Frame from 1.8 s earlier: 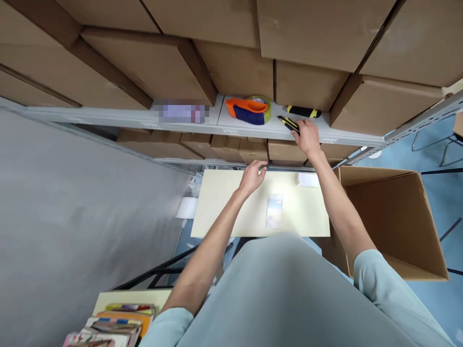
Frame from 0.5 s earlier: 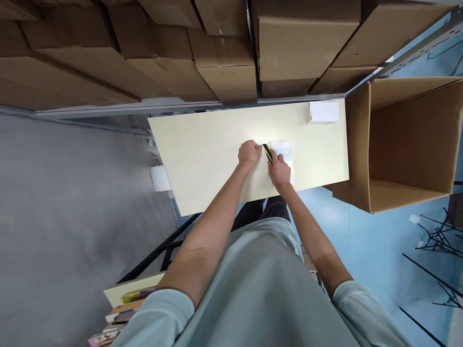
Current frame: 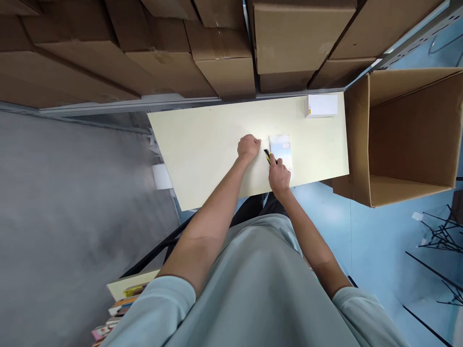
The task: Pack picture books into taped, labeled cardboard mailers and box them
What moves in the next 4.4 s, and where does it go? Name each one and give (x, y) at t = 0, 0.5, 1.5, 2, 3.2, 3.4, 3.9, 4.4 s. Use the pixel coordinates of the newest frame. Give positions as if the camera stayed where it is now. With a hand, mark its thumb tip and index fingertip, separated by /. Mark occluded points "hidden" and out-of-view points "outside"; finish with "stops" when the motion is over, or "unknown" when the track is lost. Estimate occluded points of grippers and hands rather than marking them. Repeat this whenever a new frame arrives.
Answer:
slim yellow and black utility knife: (270, 159) (275, 179) (305, 159) outside outside stops
picture book in translucent wrap: (281, 154) (281, 154) (281, 154) (281, 154) (282, 155) (283, 154) (294, 152) (306, 152)
left hand: (259, 142)/(259, 145) (258, 142)/(258, 144) (267, 132)/(268, 138) outside (279, 167)/(275, 163) (279, 168)/(276, 165) (279, 156)/(276, 160) (295, 156)/(284, 153)
right hand: (272, 167)/(270, 154) (279, 189)/(272, 175) (308, 167)/(304, 153) outside (289, 158)/(291, 159) (285, 155)/(290, 160) (306, 156)/(303, 155) (319, 153)/(307, 148)

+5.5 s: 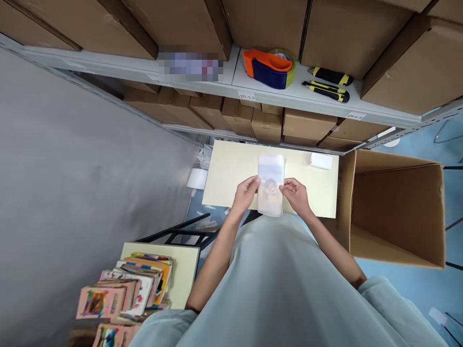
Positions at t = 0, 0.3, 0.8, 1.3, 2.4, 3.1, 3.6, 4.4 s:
picture book in translucent wrap: (271, 185) (248, 180) (217, 169) (218, 158) stops
left hand: (262, 178)/(263, 176) (240, 178)/(246, 178) (209, 168)/(215, 166) (212, 161)/(214, 156) (199, 205)/(202, 209) outside unknown
right hand: (279, 185)/(283, 186) (259, 181)/(265, 173) (221, 165)/(229, 162) (225, 156)/(226, 154) (222, 189)/(228, 186) outside unknown

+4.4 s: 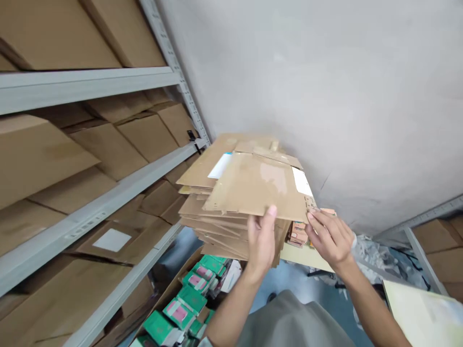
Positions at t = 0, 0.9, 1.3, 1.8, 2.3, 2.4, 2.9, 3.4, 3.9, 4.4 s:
small cardboard mailer box: (259, 185) outside outside outside outside outside outside outside outside outside
left hand: (272, 207)/(270, 197) outside outside outside outside outside outside outside outside outside
right hand: (311, 221)/(304, 217) outside outside outside outside outside outside outside outside outside

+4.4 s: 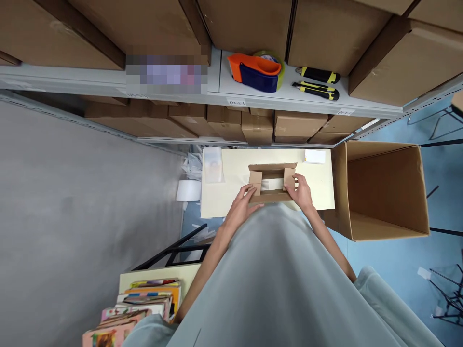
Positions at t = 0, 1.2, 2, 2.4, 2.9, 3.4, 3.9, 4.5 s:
orange and blue tape dispenser: (256, 71) (256, 71) (256, 71) (256, 71) (256, 71) (253, 69) (265, 146) (273, 197)
left hand: (262, 204)/(258, 188) (260, 188)/(260, 180) (261, 186)/(263, 179) (261, 185)/(265, 182) (253, 119)/(256, 116) (250, 112)/(256, 111) (239, 162)/(242, 155) (254, 196)/(259, 191)
right hand: (286, 185)/(290, 177) (293, 187)/(290, 181) (291, 183)/(291, 179) (291, 185)/(290, 180) (271, 118)/(270, 107) (254, 87)/(261, 72) (265, 161)/(271, 143) (275, 211)/(279, 200)

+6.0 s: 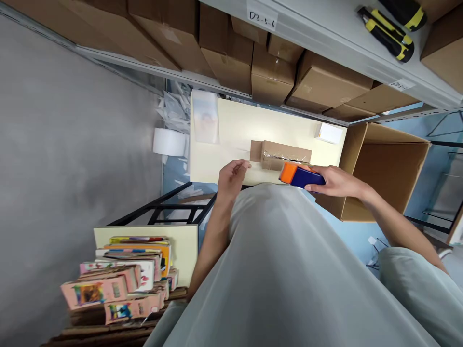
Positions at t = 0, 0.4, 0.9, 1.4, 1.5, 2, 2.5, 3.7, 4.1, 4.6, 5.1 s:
small cardboard mailer box: (284, 156) (284, 156) (284, 156) (284, 156) (284, 156) (284, 156) (287, 158) (281, 159) (294, 158) (297, 163) (297, 163)
orange and blue tape dispenser: (301, 176) (298, 163) (295, 160) (296, 162) (296, 162) (295, 162) (298, 162) (329, 163) (331, 162) (337, 15) outside
left hand: (251, 163)/(251, 166) (256, 155)/(255, 158) (258, 153)/(258, 157) (251, 154)/(252, 155) (254, 153)/(254, 153) (260, 156)/(251, 144) (286, 170)/(277, 141) (288, 171)/(273, 142) (321, 179)/(327, 151) (326, 88)/(350, 37) (308, 48)/outside
right hand: (303, 188)/(307, 183) (298, 173)/(307, 170) (295, 170)/(299, 167) (297, 170)/(298, 168) (297, 170)/(299, 167) (295, 170)/(299, 168) (294, 170)/(300, 167) (317, 172)/(317, 167) (327, 169)/(329, 164) (335, 56)/(333, 40) outside

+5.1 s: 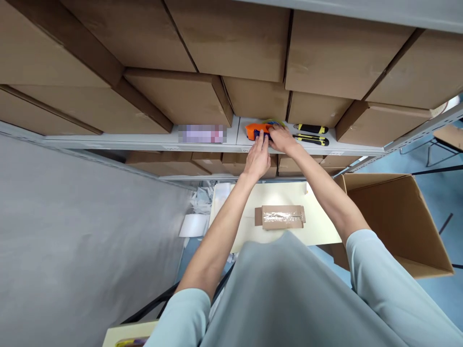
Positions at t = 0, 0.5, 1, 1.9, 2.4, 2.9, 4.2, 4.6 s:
left hand: (269, 154)/(268, 133) (274, 217)/(262, 206) (279, 214)/(268, 212) (274, 214)/(264, 205) (271, 213)/(268, 211) (256, 209)/(262, 204) (260, 223)/(257, 222) (265, 215)/(262, 212)
right hand: (267, 137)/(269, 129) (305, 210)/(307, 200) (298, 210)/(299, 204) (298, 209)/(301, 203) (301, 209)/(301, 207) (312, 210)/(305, 210) (306, 216)/(306, 217) (312, 202)/(309, 209)

